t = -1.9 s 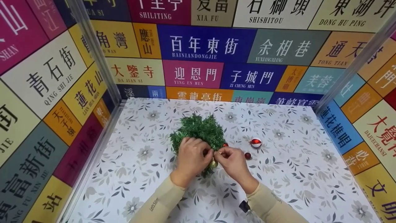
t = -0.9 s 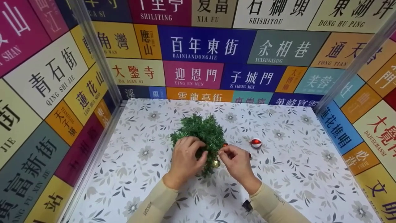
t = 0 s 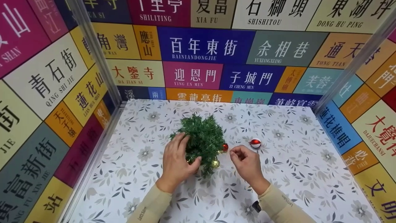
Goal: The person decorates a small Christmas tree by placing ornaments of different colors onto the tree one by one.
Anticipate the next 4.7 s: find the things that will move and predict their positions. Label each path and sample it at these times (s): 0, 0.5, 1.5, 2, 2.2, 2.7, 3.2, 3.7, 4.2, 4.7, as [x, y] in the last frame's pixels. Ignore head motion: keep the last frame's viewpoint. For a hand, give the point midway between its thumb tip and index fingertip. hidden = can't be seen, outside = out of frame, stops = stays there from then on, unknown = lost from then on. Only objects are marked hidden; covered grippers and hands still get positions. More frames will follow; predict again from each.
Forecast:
left hand: [198, 143] [197, 143] [197, 143] [196, 143] [196, 143] [194, 142] [193, 142] stops
right hand: [235, 150] [255, 148] [252, 152] stops

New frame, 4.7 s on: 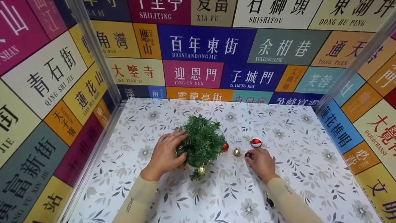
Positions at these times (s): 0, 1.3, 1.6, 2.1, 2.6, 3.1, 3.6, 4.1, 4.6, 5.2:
small dark red ball ornament: [248, 155] [248, 155] [248, 155] [248, 155] [248, 155] [248, 155] [247, 155] [246, 153] [241, 151] [232, 154]
right hand: [251, 152] [251, 152] [251, 152] [251, 152] [251, 152] [251, 152] [250, 152] [249, 150] [243, 149] [235, 152]

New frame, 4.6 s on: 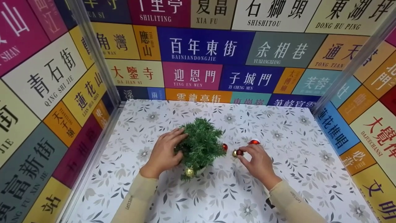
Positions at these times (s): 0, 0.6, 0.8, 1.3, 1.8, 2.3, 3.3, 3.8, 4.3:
small dark red ball ornament: [239, 152] [231, 155] [229, 156] [227, 155] [224, 155] [221, 154] [217, 153] [218, 159] [209, 174]
left hand: [187, 139] [187, 139] [188, 139] [191, 139] [192, 142] [197, 148] [213, 156] [208, 157] [211, 159]
right hand: [242, 150] [235, 153] [233, 154] [231, 154] [228, 153] [226, 152] [223, 151] [224, 156] [222, 163]

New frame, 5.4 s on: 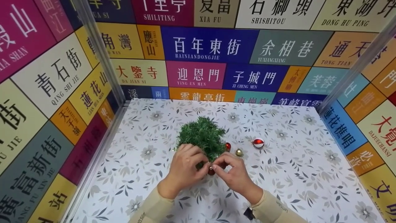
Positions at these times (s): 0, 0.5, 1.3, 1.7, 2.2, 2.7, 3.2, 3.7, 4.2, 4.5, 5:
small dark red ball ornament: [211, 170] [209, 172] [211, 167] [210, 167] [211, 167] [214, 166] [215, 164] stops
right hand: [217, 163] [218, 165] [219, 158] [218, 158] [219, 160] [222, 159] [223, 156] stops

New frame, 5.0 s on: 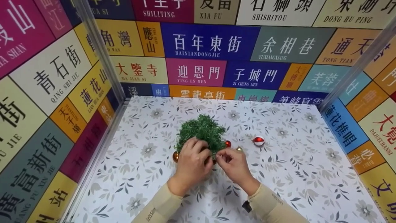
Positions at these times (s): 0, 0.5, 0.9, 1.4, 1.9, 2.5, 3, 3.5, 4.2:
right hand: [220, 153] [219, 154] [219, 155] [220, 152] [219, 155] [220, 155] [226, 155] [236, 155] [241, 155]

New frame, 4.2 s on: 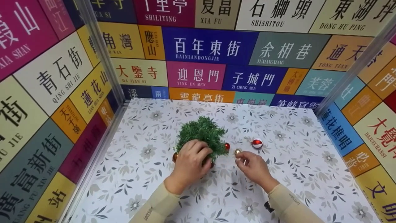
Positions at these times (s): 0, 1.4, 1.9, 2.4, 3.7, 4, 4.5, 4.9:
left hand: [214, 151] [209, 150] [208, 150] [207, 150] [193, 149] [191, 148] stops
right hand: [240, 157] [260, 144] [263, 140] stops

